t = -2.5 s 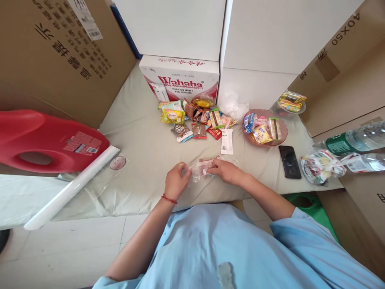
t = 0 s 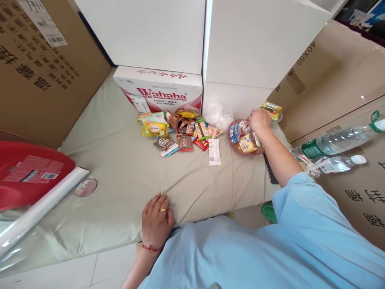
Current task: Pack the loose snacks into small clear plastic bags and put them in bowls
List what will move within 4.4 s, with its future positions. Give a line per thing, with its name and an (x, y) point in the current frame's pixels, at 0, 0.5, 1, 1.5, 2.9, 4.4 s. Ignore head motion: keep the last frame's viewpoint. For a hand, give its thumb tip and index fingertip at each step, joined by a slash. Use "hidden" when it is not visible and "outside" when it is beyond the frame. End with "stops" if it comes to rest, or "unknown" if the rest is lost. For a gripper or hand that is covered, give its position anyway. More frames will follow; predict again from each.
clear plastic wrap piece: (217, 114) (216, 118) (216, 122) (200, 163) (169, 197) (161, 193)
small clear bowl of yellow snacks: (272, 112) (272, 112) (272, 112) (272, 112) hidden (269, 103)
left hand: (167, 208)/(172, 200) (167, 209)/(172, 200) (162, 206)/(167, 201) (189, 172)/(185, 162) (156, 198)/(157, 199) (150, 201)/(151, 199)
right hand: (250, 116)/(249, 118) (212, 114)/(210, 110) (222, 106)/(223, 109) (196, 161)/(197, 162) unknown

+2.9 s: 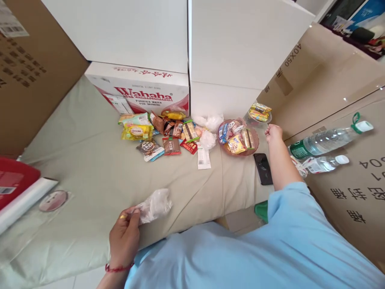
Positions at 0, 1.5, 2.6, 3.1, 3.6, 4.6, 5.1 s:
clear plastic wrap piece: (154, 206) (129, 211) (175, 194) (179, 200) (159, 196) (159, 199) (180, 200)
left hand: (138, 208)/(140, 209) (128, 214)/(131, 212) (155, 197)/(161, 194) (175, 195)/(173, 198) (142, 201)/(138, 204) (113, 207)/(105, 201) (173, 173)/(164, 176)

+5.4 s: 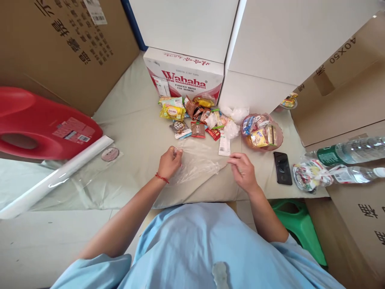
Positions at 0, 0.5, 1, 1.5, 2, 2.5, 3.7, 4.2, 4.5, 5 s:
clear plastic wrap piece: (199, 165) (185, 168) (185, 175) (184, 175) (184, 175) (184, 175) (184, 175) (186, 164) (188, 165) (185, 169)
red-brown snack packet with barcode: (190, 107) (190, 107) (190, 107) (190, 107) (189, 109) (194, 159) (193, 170) (193, 170) (196, 168) (191, 168)
left hand: (182, 151)/(179, 156) (167, 150)/(159, 148) (182, 168)/(185, 160) (182, 177)/(181, 161) (182, 178)/(181, 162) (183, 178)/(181, 161) (163, 184)/(167, 184) (149, 165)/(154, 160) (194, 173)/(199, 167) (183, 183)/(190, 182)
right hand: (228, 167)/(222, 161) (222, 178)/(216, 179) (215, 183)/(207, 176) (231, 171)/(227, 172) (189, 103)/(193, 103) (201, 160)/(207, 161) (218, 184)/(218, 187) (206, 148)/(205, 144) (197, 149)/(196, 139) (193, 179)/(185, 175)

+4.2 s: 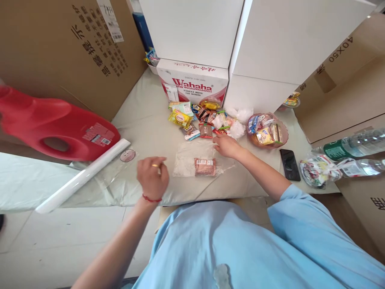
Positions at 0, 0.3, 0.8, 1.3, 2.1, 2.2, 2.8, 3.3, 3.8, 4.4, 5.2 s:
clear plastic wrap piece: (199, 161) (200, 162) (198, 165) (201, 168) (207, 161) (200, 161) (208, 157) (277, 128) hidden hidden hidden
red-brown snack packet with barcode: (205, 166) (206, 166) (203, 165) (201, 167) (201, 161) (198, 162) (206, 159) (276, 130) hidden hidden hidden
white square bowl: (154, 66) (154, 66) (154, 66) (154, 66) (154, 66) (154, 66) (154, 66) (154, 66) (154, 66) (136, 108) (156, 123)
bunch of blue, silver and yellow snack packets: (150, 57) (150, 57) (150, 57) (150, 57) (150, 57) (150, 57) (150, 57) (150, 57) (150, 57) (132, 98) (153, 115)
left hand: (165, 163)/(169, 159) (205, 171)/(209, 165) (195, 180)/(201, 179) (187, 175)/(185, 175) (206, 175)/(210, 173) (205, 177)/(209, 175) (181, 179)/(181, 178) (182, 180)/(183, 178) (163, 152)/(164, 148) (158, 124)/(159, 123) (159, 137)/(159, 139)
right hand: (215, 147)/(214, 143) (206, 148)/(205, 139) (204, 176)/(196, 172) (203, 177)/(196, 176) (213, 160)/(210, 159) (203, 164)/(200, 163) (211, 165)/(205, 159) (278, 128)/(275, 125) (277, 133)/(272, 137) (284, 173)/(279, 172) (271, 175)/(267, 175)

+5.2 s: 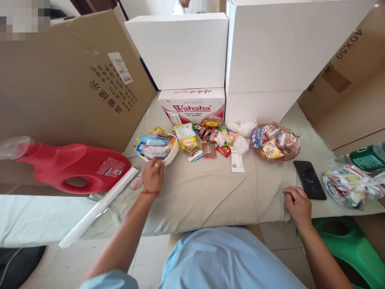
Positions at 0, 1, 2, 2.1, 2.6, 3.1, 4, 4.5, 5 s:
white square bowl: (158, 151) (261, 178) (219, 189) (218, 189) (218, 189) (218, 189) (152, 184) (141, 190) (141, 190)
bunch of blue, silver and yellow snack packets: (155, 144) (204, 137) stops
clear plastic wrap piece: (241, 144) (241, 144) (241, 144) (241, 144) (240, 147) (203, 209) (174, 249) (202, 198) (214, 184)
left hand: (164, 162)/(164, 163) (235, 176)/(241, 175) (181, 195)/(181, 193) (180, 197)/(181, 196) (182, 201)/(185, 200) (206, 217)/(206, 201) (173, 261)/(174, 246) (199, 200)/(198, 202) (207, 198)/(202, 201)
right hand: (288, 193)/(283, 192) (296, 203)/(279, 184) (243, 193)/(233, 187) (254, 163)/(247, 162) (247, 145)/(245, 147) (203, 213)/(209, 215) (172, 198)/(169, 200) (204, 208)/(204, 195) (234, 174)/(235, 171)

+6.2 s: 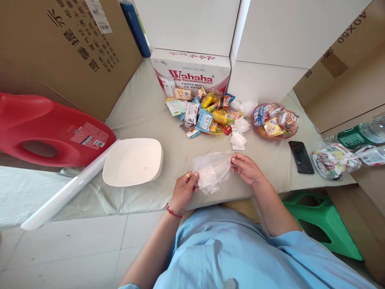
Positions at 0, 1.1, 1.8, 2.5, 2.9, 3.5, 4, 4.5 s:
clear plastic wrap piece: (212, 170) (217, 165) (215, 165) (227, 158) (226, 155) (219, 156) (215, 158) (220, 161)
left hand: (199, 173)/(197, 183) (190, 178)/(194, 177) (210, 184)/(212, 178) (226, 169)/(225, 170) (218, 161)/(219, 162) (206, 158)/(208, 161) (187, 162)/(188, 167) (212, 171)/(215, 164)
right hand: (231, 159)/(232, 161) (243, 158)/(243, 161) (239, 150)/(241, 152) (242, 144)/(244, 146) (238, 156)/(234, 159) (233, 156)/(234, 158) (245, 150)/(248, 152) (240, 148)/(243, 150)

